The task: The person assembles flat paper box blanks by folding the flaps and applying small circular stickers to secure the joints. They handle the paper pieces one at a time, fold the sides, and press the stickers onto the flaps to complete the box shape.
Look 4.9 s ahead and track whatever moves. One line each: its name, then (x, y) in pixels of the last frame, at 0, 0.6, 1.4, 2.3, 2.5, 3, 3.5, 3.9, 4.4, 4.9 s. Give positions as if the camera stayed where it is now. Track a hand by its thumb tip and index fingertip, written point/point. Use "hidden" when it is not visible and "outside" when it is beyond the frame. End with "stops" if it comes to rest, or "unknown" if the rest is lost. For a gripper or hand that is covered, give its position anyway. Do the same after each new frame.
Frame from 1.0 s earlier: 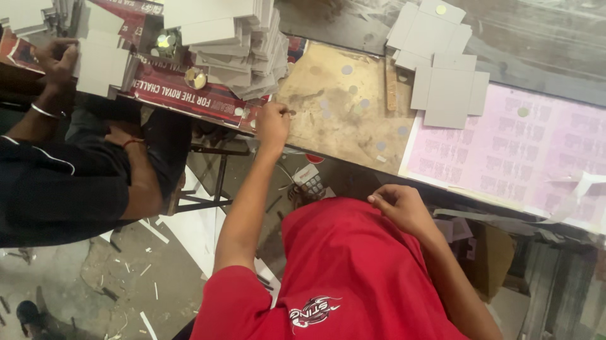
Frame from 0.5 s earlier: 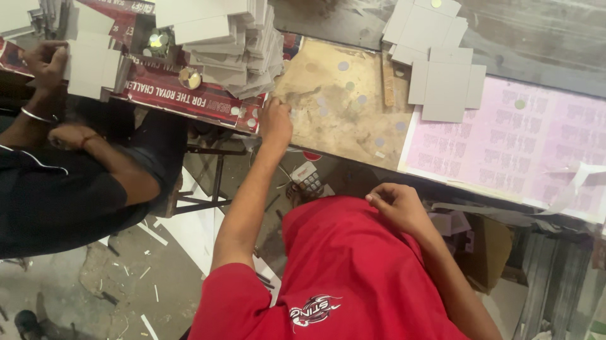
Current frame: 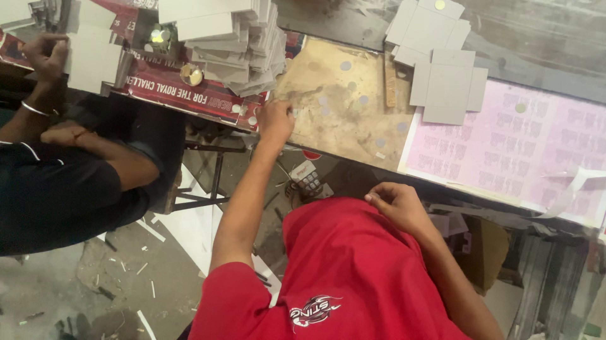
small clear tape sticker: hidden hidden (367, 187) (376, 184) (360, 169) (276, 140) (294, 133) (293, 134) (290, 133) (293, 140)
left hand: (290, 112)/(291, 109) (286, 108)/(287, 103) (361, 186)/(365, 180) (373, 181)/(374, 178) (357, 167)/(360, 165) (281, 136)/(279, 137) (294, 132)/(291, 132) (293, 131)/(290, 130) (291, 129)/(284, 128) (296, 135)/(289, 135)
right hand: (368, 197)/(371, 198) (367, 194)/(370, 194) (368, 187)/(373, 187) (377, 187)/(384, 186) (374, 190)/(374, 176) (359, 183)/(358, 174) (309, 146)/(305, 131) (303, 136)/(301, 117) stops

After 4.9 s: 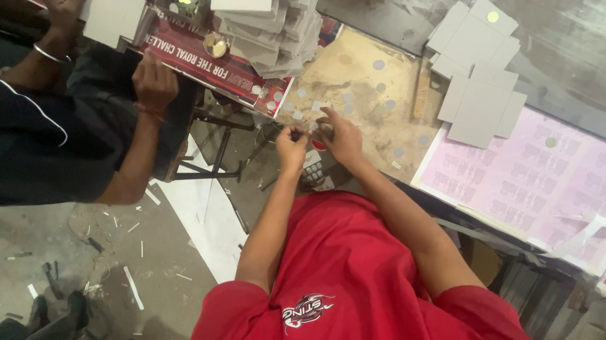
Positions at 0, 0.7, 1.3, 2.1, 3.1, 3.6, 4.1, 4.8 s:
right hand: (318, 132)/(322, 109) (317, 132)/(320, 110) (320, 131)/(320, 113) (316, 136)/(315, 120) stops

